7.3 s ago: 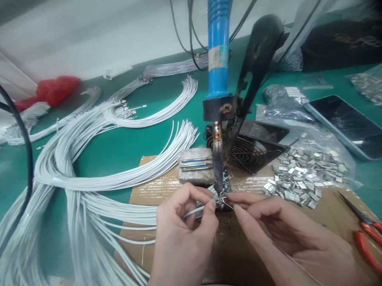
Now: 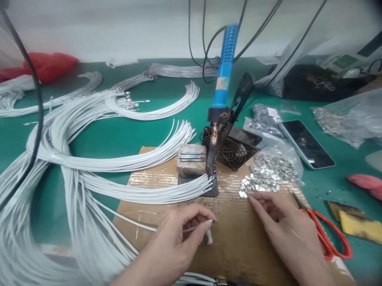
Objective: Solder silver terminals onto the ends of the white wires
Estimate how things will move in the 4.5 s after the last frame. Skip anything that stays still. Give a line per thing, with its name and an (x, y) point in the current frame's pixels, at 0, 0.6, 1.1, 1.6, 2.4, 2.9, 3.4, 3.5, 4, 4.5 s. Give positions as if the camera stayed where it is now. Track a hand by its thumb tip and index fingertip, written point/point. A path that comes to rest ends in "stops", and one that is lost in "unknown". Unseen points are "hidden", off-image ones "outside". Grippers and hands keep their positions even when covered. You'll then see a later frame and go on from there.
white wire: (143, 226) (136, 222) (138, 219) (142, 217) (139, 218) (140, 215) (144, 211) stops
thin solder wire: (297, 235) (266, 231) (254, 235) (252, 239) (255, 235) (255, 233) (255, 231) (252, 231) (251, 235) hidden
silver terminal: (249, 193) (226, 206) (211, 212) (209, 212) (211, 222) (214, 214) (217, 206) (214, 206) (212, 211) hidden
left hand: (212, 219)/(215, 226) (201, 202)/(199, 217) (205, 205)/(199, 222) (210, 209)/(201, 220) (210, 211)/(201, 224) (213, 206)/(201, 214) stops
right hand: (251, 199)/(251, 198) (224, 204)/(226, 205) (210, 209)/(213, 216) (208, 213)/(208, 211) (201, 229)/(210, 228) unknown

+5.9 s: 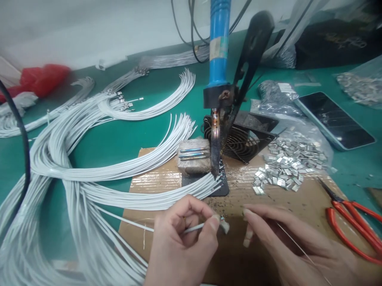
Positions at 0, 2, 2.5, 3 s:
white wire: (142, 226) (145, 223) (145, 214) (147, 209)
thin solder wire: (298, 246) hidden hidden (263, 212)
silver terminal: hidden (217, 197) (215, 186) (216, 181)
left hand: (225, 221)/(215, 228) (214, 198)/(213, 204) (213, 186)/(213, 193) (214, 181)/(213, 184)

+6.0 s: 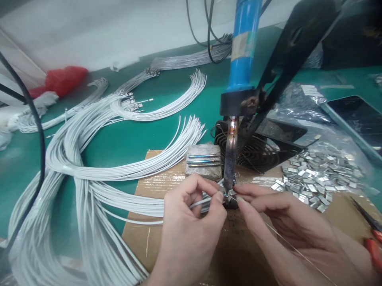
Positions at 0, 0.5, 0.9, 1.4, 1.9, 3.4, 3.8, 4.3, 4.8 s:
white wire: (148, 223) (148, 224) (148, 224) (148, 224) (148, 224) (148, 226) (147, 236) (147, 243) (145, 241)
thin solder wire: hidden hidden hidden (291, 248) (288, 245) (287, 246) (310, 225) (312, 279) (308, 270)
silver terminal: (229, 196) (230, 197) (230, 196) (229, 196) (230, 196) (228, 198) (233, 210) (233, 229) (234, 232)
left hand: (224, 197)/(220, 202) (225, 197)/(221, 202) (225, 195)/(221, 202) (226, 197)/(223, 204) (227, 196)/(223, 204) (226, 200)/(224, 207) (227, 209)/(223, 221) (234, 239)/(225, 248) (229, 236)/(222, 252)

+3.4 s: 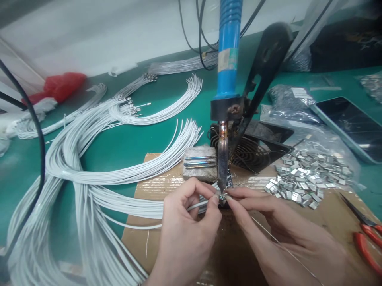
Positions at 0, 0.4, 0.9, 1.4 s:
white wire: (147, 227) (146, 236) (146, 243) (144, 241)
thin solder wire: (278, 241) (300, 221) (302, 272) (298, 264)
silver terminal: (223, 198) (228, 209) (228, 227) (230, 230)
left hand: (221, 200)/(219, 206) (222, 208)/(219, 220) (229, 237)/(221, 246) (225, 234)/(218, 250)
right hand: (231, 202)/(229, 209) (307, 202)/(260, 203) (233, 215)/(234, 237) (229, 217)/(248, 257)

